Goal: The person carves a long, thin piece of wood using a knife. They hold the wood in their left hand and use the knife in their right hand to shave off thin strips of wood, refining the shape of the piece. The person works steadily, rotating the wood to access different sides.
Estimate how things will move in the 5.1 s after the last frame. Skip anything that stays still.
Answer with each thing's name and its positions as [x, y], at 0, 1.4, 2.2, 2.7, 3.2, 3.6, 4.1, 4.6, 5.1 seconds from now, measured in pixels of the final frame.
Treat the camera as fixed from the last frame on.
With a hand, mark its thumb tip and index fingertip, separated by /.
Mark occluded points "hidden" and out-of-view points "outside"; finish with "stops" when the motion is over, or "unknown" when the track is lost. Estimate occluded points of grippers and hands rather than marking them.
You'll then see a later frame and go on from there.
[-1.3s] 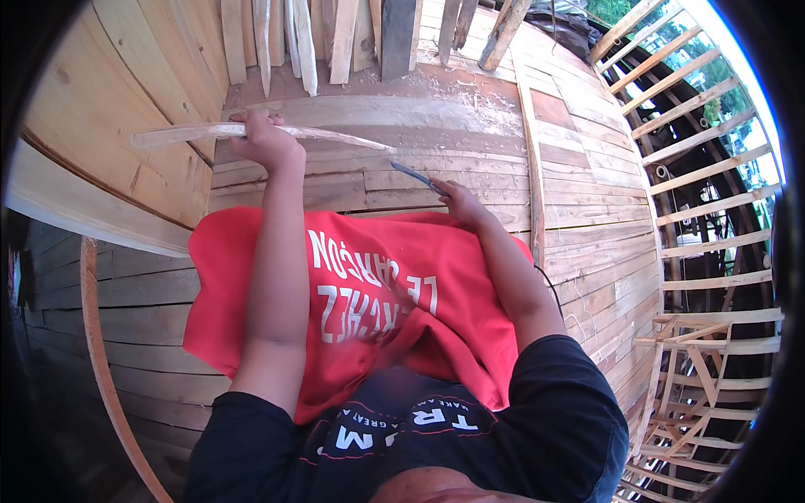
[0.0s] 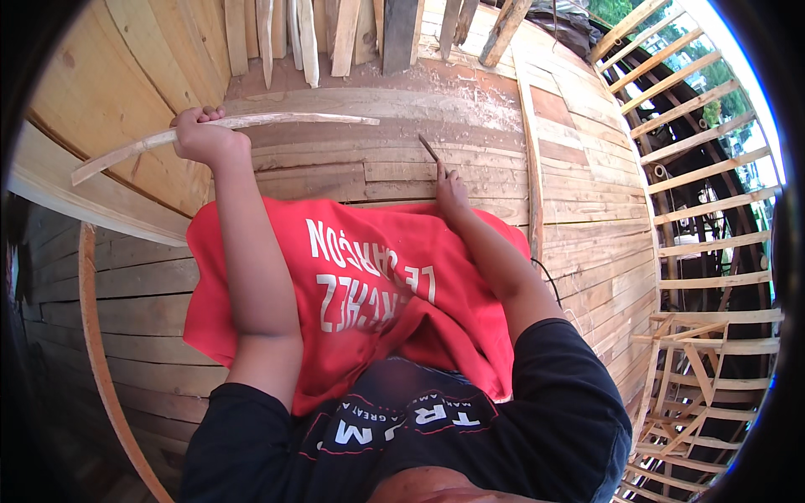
long tapered wooden stick: [226, 123] [206, 130] [209, 126] [205, 126] [206, 124] [209, 125] [190, 134] [193, 136] [201, 132]
carving knife: [433, 153] [428, 126] [410, 117] [410, 108] [437, 114] [370, 181] [338, 196] [391, 181] [433, 177]
left hand: [194, 114]/[191, 126] [173, 123]/[168, 138] [178, 117]/[173, 133] [177, 116]/[172, 132] [185, 111]/[180, 125] [189, 110]/[183, 124] [174, 116]/[169, 128] [176, 119]/[172, 134] [183, 114]/[180, 126]
right hand: [440, 187]/[432, 158] [426, 161]/[425, 136] [411, 144]/[407, 122] [406, 133]/[404, 114] [435, 140]/[429, 116] [415, 193]/[393, 174] [390, 200]/[365, 183] [434, 193]/[411, 177] [475, 192]/[453, 171]

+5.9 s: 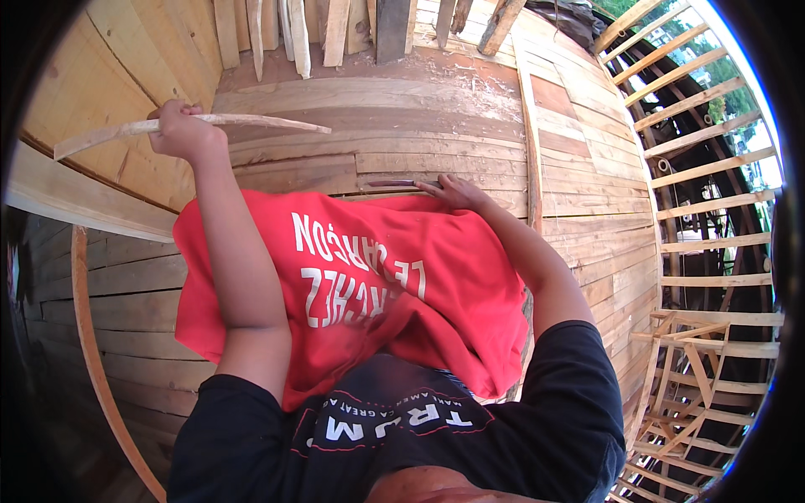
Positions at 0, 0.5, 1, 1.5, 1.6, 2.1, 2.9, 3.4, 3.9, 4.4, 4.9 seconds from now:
long tapered wooden stick: [201, 119] [204, 119] [204, 121] [211, 116] [203, 121] [221, 114] [238, 105] [247, 98] [249, 97] [242, 103] [239, 108]
carving knife: [402, 184] [442, 158] [471, 152] [477, 150] [448, 147] [409, 147] [424, 116] [419, 125] [412, 126] [449, 132] [475, 141]
left hand: [180, 102]/[175, 115] [181, 101]/[176, 115] [179, 103]/[174, 116] [185, 101]/[179, 111] [182, 103]/[177, 114] [206, 90]/[197, 107] [209, 81]/[198, 95] [228, 74]/[213, 82] [230, 74]/[214, 84] [224, 78]/[210, 87] [220, 84]/[206, 99]
right hand: [450, 190]/[425, 173] [474, 188]/[461, 162] [487, 188]/[476, 162] [477, 184]/[471, 158] [470, 183]/[461, 157] [451, 169]/[433, 146] [443, 153]/[437, 128] [439, 157]/[430, 133] [437, 161]/[428, 134] [455, 167]/[453, 144] [472, 175]/[473, 149]

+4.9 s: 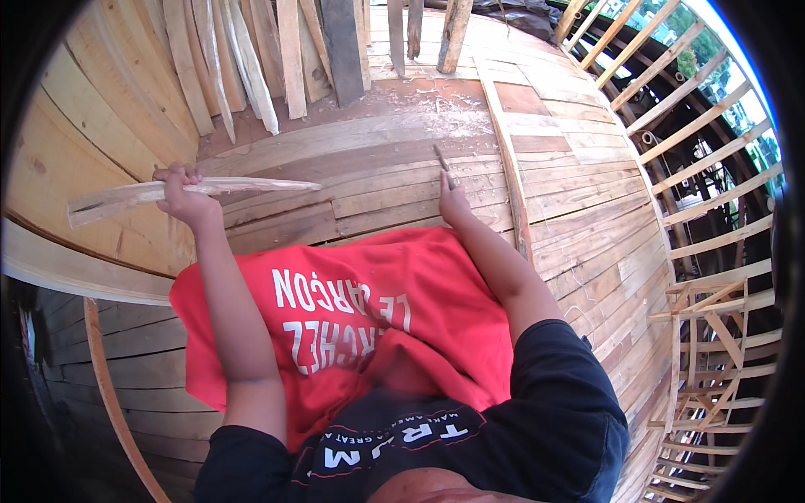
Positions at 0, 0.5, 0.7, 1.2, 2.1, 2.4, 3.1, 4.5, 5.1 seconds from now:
long tapered wooden stick: [204, 186] [204, 187] [195, 195] [215, 176] [223, 161] [217, 165] [210, 161] [133, 224] [211, 181]
carving knife: [443, 163] [467, 171] [376, 171] [399, 159] [457, 138] [379, 126] [432, 128] [339, 183] [364, 157]
left hand: [182, 167]/[173, 183] [181, 169]/[174, 182] [173, 176]/[166, 189] [199, 163]/[185, 168] [203, 146]/[189, 153] [201, 147]/[188, 153] [209, 144]/[194, 150] [134, 203]/[127, 220] [226, 161]/[212, 172]
right hand: [447, 197]/[443, 171] [458, 196]/[462, 172] [411, 196]/[404, 171] [424, 184]/[414, 161] [448, 159]/[453, 142] [402, 139]/[401, 126] [430, 146]/[433, 132] [369, 200]/[368, 187] [368, 182]/[367, 180]

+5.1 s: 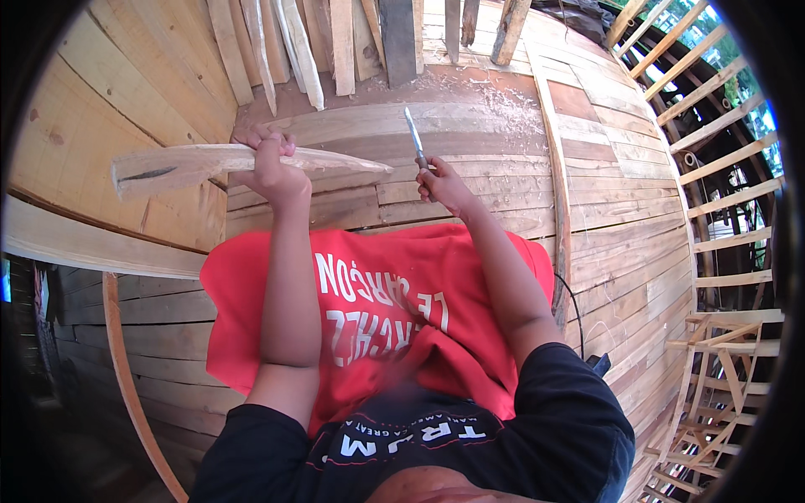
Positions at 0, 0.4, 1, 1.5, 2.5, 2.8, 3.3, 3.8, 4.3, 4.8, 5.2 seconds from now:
long tapered wooden stick: [257, 158] [272, 148] [291, 144] [287, 147] [276, 155] [281, 149] [276, 151] [274, 153] [272, 151] [277, 123] [282, 139]
carving knife: [418, 145] [390, 148] [391, 154] [378, 152] [376, 155] [393, 154] [385, 156] [396, 156] [397, 157] [398, 154] [380, 149]
left hand: [274, 138]/[257, 148] [284, 134]/[267, 136] [278, 131]/[267, 142] [279, 130]/[270, 148] [260, 140]/[252, 152] [269, 135]/[262, 149] [272, 133]/[261, 144] [273, 135]/[259, 145] [267, 132]/[263, 145] [274, 107]/[272, 116] [263, 115]/[265, 134]
right hand: [420, 171]/[418, 168] [399, 174]/[401, 165] [392, 171]/[392, 181] [388, 157]/[387, 172] [384, 160]/[390, 181] [397, 162]/[399, 183] [395, 161]/[398, 178] [402, 162]/[404, 179] [403, 160]/[407, 181] [403, 160]/[406, 180] [391, 157]/[393, 178]

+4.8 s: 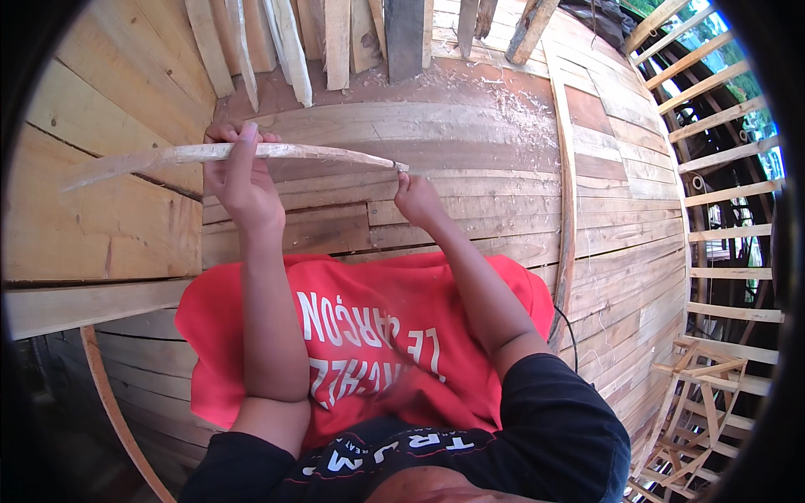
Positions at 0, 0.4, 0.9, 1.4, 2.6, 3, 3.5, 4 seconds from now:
long tapered wooden stick: [244, 151] [247, 181] [252, 173] [252, 174] [252, 195] [250, 196] [244, 184] [243, 188]
carving knife: [396, 165] [376, 161] [368, 159] [396, 163] [368, 173] [368, 170] [390, 160] [375, 164]
left hand: [239, 129]/[238, 140] [220, 151]/[226, 173] [221, 141]/[225, 165] [227, 142]/[228, 167] [229, 188]/[232, 194] [233, 189]/[233, 196] [215, 164]/[218, 183] [219, 165]/[224, 186]
right hand: [402, 172]/[403, 193] [388, 173]/[389, 195] [388, 173]/[388, 194] [403, 175]/[404, 192] [381, 179]/[386, 197] [380, 176]/[387, 201] [398, 173]/[405, 198] [388, 171]/[395, 196]

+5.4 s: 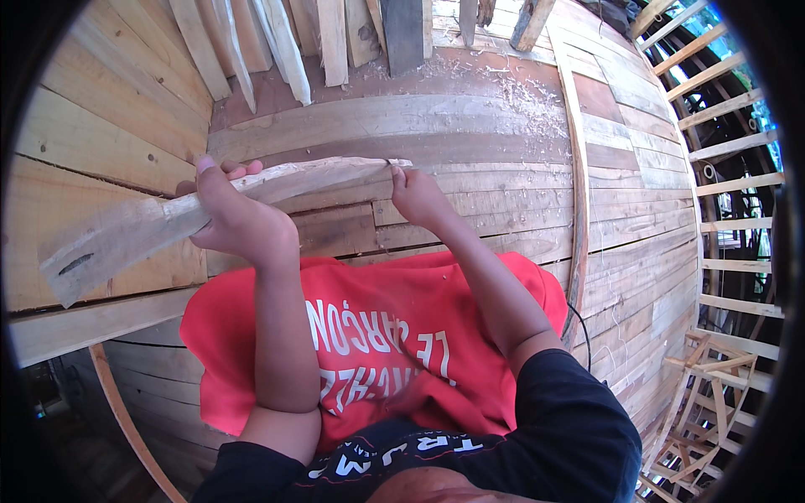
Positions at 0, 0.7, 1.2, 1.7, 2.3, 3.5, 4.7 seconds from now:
long tapered wooden stick: [237, 194] [240, 211] [238, 214] [242, 211] [233, 212] [238, 208] [239, 202]
carving knife: [387, 161] [398, 162] [366, 167] [397, 161] [363, 170] [383, 167] [401, 155]
left hand: [207, 161]/[218, 183] [221, 197]/[222, 201] [220, 197]/[222, 203] [227, 195]/[226, 200] [216, 193]/[218, 203] [220, 192]/[221, 202] [211, 191]/[217, 201]
right hand: [398, 168]/[401, 195] [407, 172]/[413, 192] [385, 174]/[391, 198] [403, 174]/[411, 199] [378, 176]/[389, 200] [393, 174]/[398, 199] [412, 169]/[416, 188]

